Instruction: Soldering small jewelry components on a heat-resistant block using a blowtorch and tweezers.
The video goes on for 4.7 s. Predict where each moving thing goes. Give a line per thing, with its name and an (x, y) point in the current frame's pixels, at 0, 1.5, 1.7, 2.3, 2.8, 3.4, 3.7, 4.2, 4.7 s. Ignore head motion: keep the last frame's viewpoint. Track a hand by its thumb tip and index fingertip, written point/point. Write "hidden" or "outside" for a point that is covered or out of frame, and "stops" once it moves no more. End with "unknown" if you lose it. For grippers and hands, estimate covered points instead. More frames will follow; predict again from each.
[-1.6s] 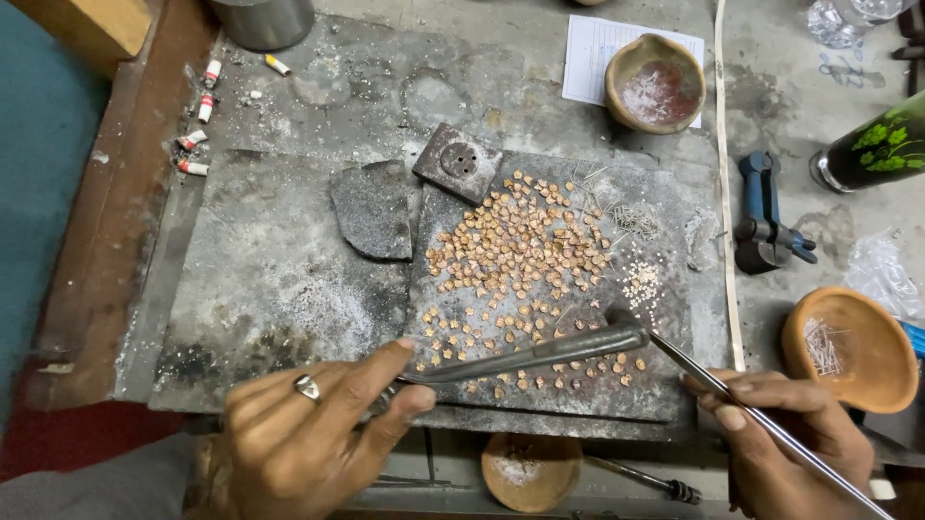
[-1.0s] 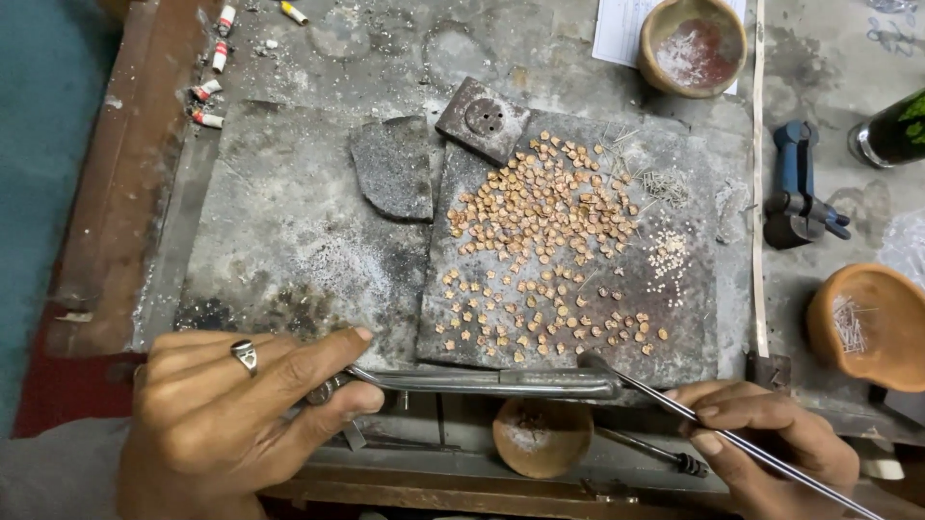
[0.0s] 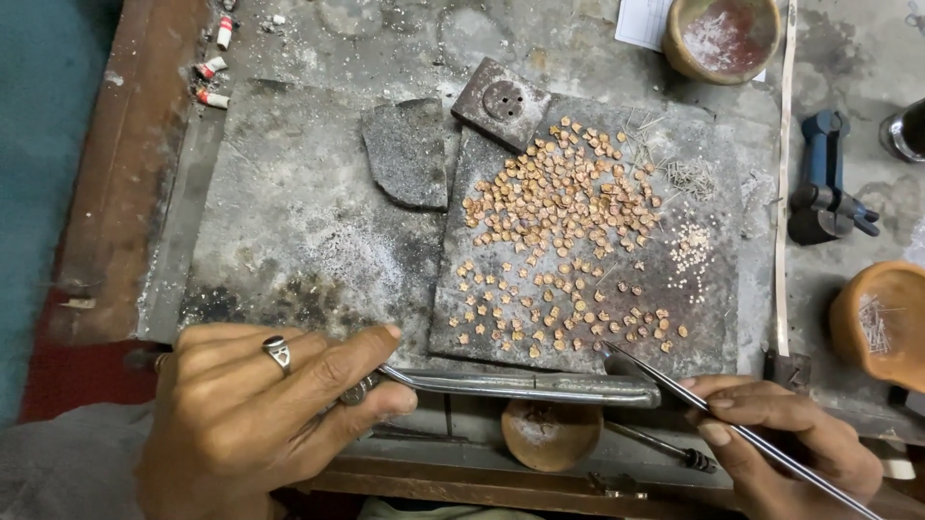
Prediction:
metal blowtorch: (494, 386) (491, 376) (490, 374) (460, 320) (457, 320) (504, 332) (519, 327) (566, 332) (588, 328)
long steel tweezers: (749, 435) (746, 435) (747, 435) (739, 431) (819, 450) (837, 326) (841, 329) (834, 401) (831, 400)
left hand: (408, 395)/(388, 338) (413, 383)/(392, 330) (412, 385)/(392, 330) (343, 345)/(320, 286) (327, 343)/(310, 285) (391, 361)/(367, 297) (423, 350)/(401, 298) (486, 355)/(465, 308) (516, 353)/(495, 304)
right hand: (704, 427)/(716, 412) (699, 424)/(713, 413) (696, 422)/(708, 410) (695, 422)/(709, 414) (749, 435)/(771, 406) (770, 291)/(789, 287) (772, 283)/(783, 286) (801, 380)/(803, 366) (775, 364)/(787, 352)

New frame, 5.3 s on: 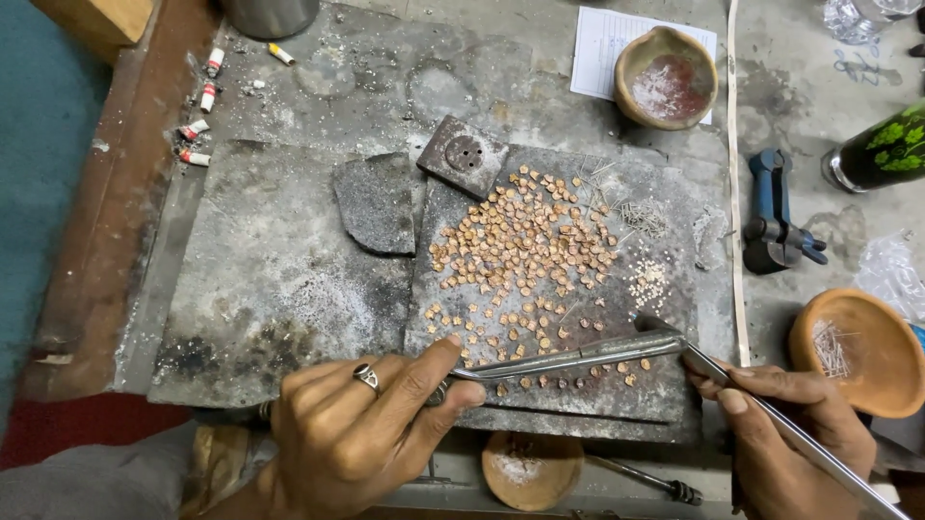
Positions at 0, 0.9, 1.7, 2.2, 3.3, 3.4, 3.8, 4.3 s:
metal blowtorch: (542, 363) (545, 360) (437, 368) (442, 414) (446, 409) (446, 409) (446, 407) (433, 391)
long steel tweezers: (786, 425) (784, 420) (726, 453) (704, 456) stops
left hand: (478, 390)/(456, 342) (484, 387)/(463, 341) (344, 388)/(331, 339) (355, 425)/(336, 376) (370, 424)/(351, 371) (369, 426)/(351, 373) (368, 426)/(350, 368) (338, 417)/(323, 356)
right hand: (727, 387)/(745, 381) (733, 386)/(748, 380) (699, 456)/(710, 443) (673, 457)/(684, 437) (662, 453)/(672, 433) stops

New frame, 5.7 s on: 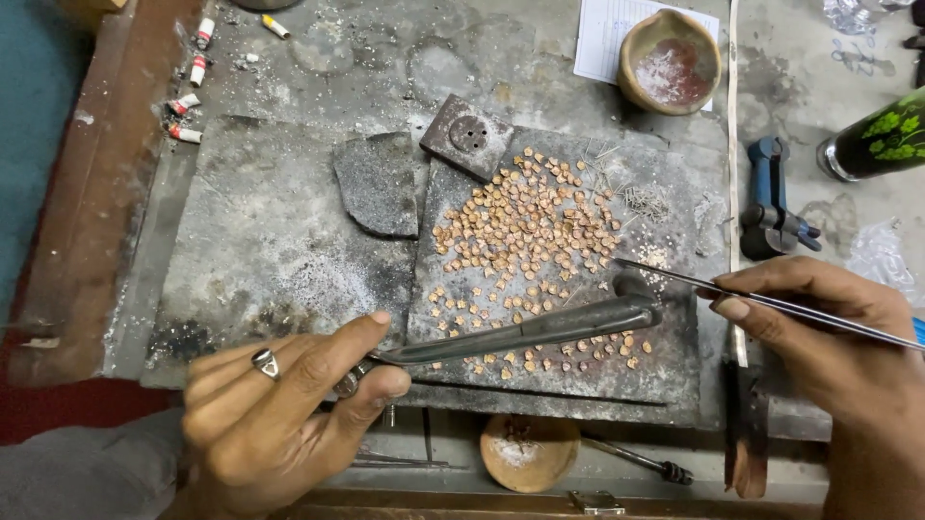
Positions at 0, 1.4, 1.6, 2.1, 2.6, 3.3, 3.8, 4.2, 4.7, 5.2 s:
metal blowtorch: (491, 339) (517, 357) (527, 365) (528, 362) (530, 360) (529, 358) (442, 349) (469, 381) (475, 371) (475, 373)
long steel tweezers: (781, 305) (761, 419) (756, 420) (750, 422) (749, 420) (748, 420) (706, 437) (696, 420) stops
left hand: (400, 373)/(383, 321) (440, 385)/(421, 338) (453, 388)/(435, 343) (458, 384)/(440, 340) (458, 384)/(440, 339) (461, 382)/(440, 332) (351, 367)/(332, 323) (392, 397)/(372, 346) (398, 393)/(378, 343) (400, 395)/(380, 341)
right hand: (726, 308)/(723, 281) (725, 402)/(749, 394) (713, 396)/(727, 389) (710, 401)/(720, 401) (706, 396)/(716, 392) (706, 398)/(717, 388) (677, 433)/(691, 420) (675, 425)/(686, 410) (668, 420)/(683, 409) (665, 421)/(681, 409)

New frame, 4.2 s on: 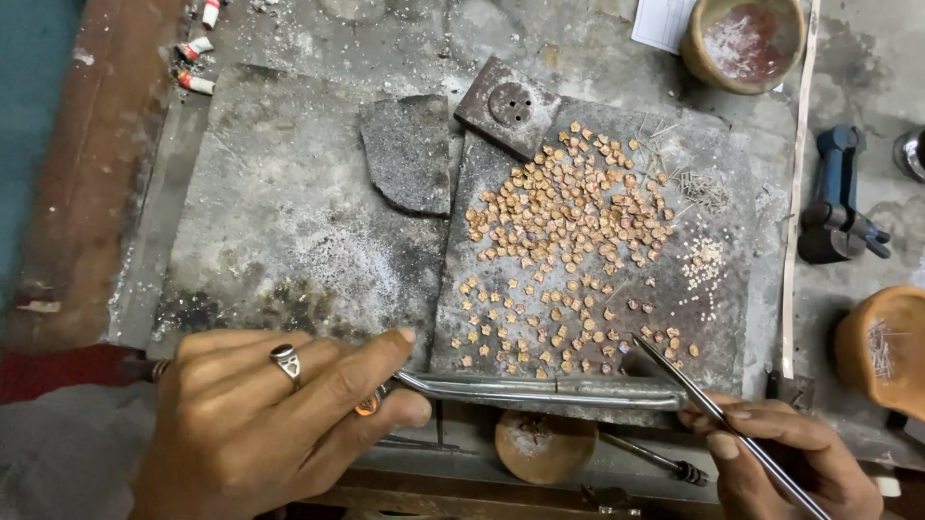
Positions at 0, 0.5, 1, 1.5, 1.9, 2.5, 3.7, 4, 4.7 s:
metal blowtorch: (513, 390) (519, 379) (519, 380) (521, 382) (502, 358) (495, 357) (509, 353) (502, 357) (536, 361)
long steel tweezers: (741, 436) (744, 442) (743, 441) (746, 442) (747, 445) (752, 441) (915, 209) outside (873, 368)
left hand: (425, 402)/(405, 343) (432, 397)/(411, 339) (434, 399)/(414, 338) (436, 398)/(416, 338) (395, 382)/(375, 314) (385, 385)/(367, 311) (389, 377)/(366, 310) (389, 378)/(368, 311) (425, 390)/(401, 320)
right hand: (717, 439)/(731, 424) (710, 433)/(728, 423) (707, 434)/(725, 422) (706, 433)/(727, 423) (705, 432)/(725, 424) (712, 442)/(743, 420) (845, 198)/(864, 217) (831, 211)/(864, 226) (803, 349)/(815, 330)

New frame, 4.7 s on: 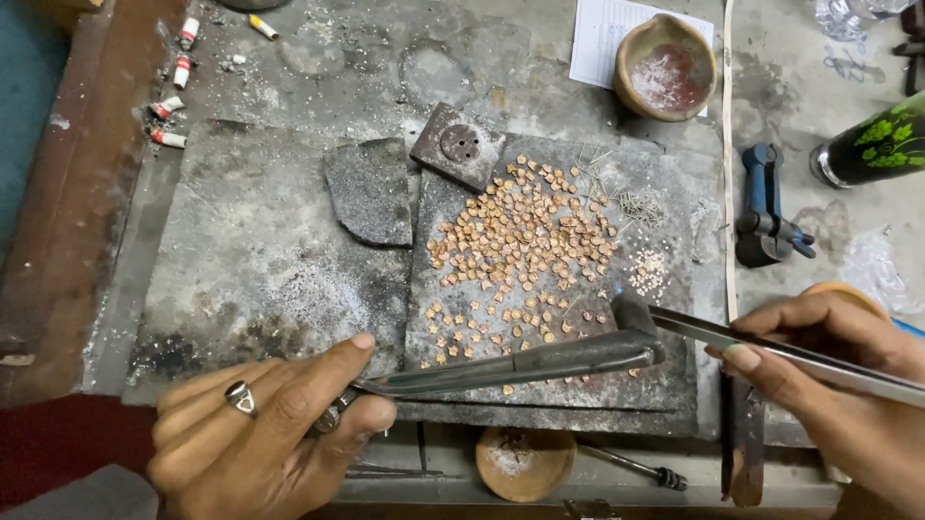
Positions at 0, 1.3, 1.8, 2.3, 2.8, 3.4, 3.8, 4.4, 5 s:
metal blowtorch: (484, 371) (530, 375) (535, 370) (536, 369) (538, 368) (536, 369) (521, 390) (510, 382) (499, 374)
long steel tweezers: (795, 357) (758, 428) (750, 428) (749, 429) (748, 429) (748, 430) (742, 445) (770, 443) (820, 248)
left hand: (383, 405)/(359, 343) (456, 400)/(435, 354) (465, 393)/(445, 351) (470, 390)/(449, 354) (472, 394)/(451, 351) (468, 394)/(447, 354) (432, 414)/(416, 353) (418, 403)/(400, 346) (408, 406)/(390, 350)
right hand: (736, 345)/(745, 327) (733, 417)/(744, 396) (717, 410)/(735, 400) (705, 406)/(719, 396) (707, 409)/(723, 397) (707, 410)/(723, 397) (712, 437)/(725, 423) (735, 425)/(733, 403) (693, 284)/(720, 312)

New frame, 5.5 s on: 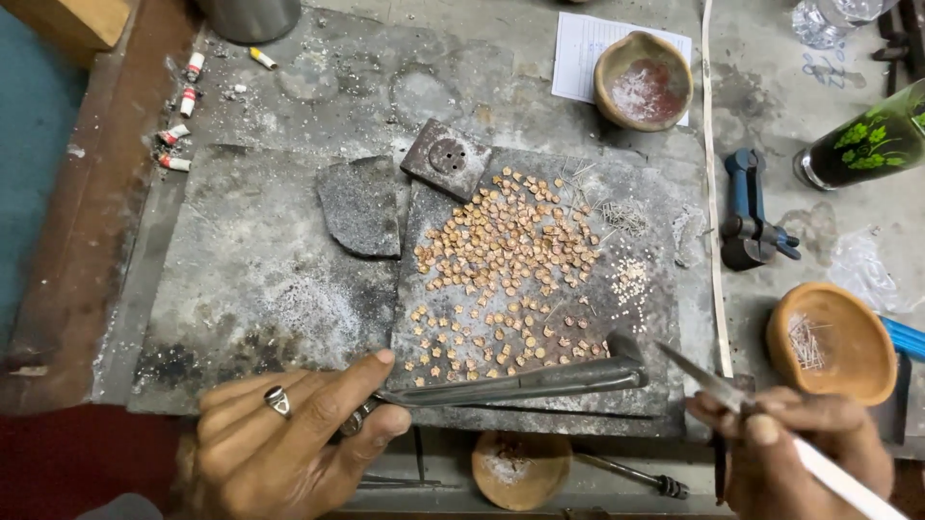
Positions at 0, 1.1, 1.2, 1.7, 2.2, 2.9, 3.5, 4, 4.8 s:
metal blowtorch: (484, 390) (509, 402) (510, 405) (511, 403) (512, 401) (486, 387) (458, 365) (461, 363) (509, 366)
long steel tweezers: (788, 441) (690, 451) (689, 452) (687, 451) (686, 453) (687, 453) (695, 441) (736, 418) (759, 431)
left hand: (402, 414)/(385, 358) (440, 423)/(422, 374) (440, 428)/(422, 375) (442, 426)/(424, 372) (446, 427)/(427, 372) (396, 410)/(382, 352) (362, 397)/(348, 340) (374, 396)/(359, 341) (440, 389)/(425, 350)
right hand: (757, 420)/(773, 424) (676, 445)/(699, 452) (677, 446)/(699, 448) (677, 447)/(694, 447) (674, 446)/(684, 448) (674, 447)/(687, 444) (690, 463)/(713, 450) (672, 384)/(684, 375) (725, 419)/(742, 413)

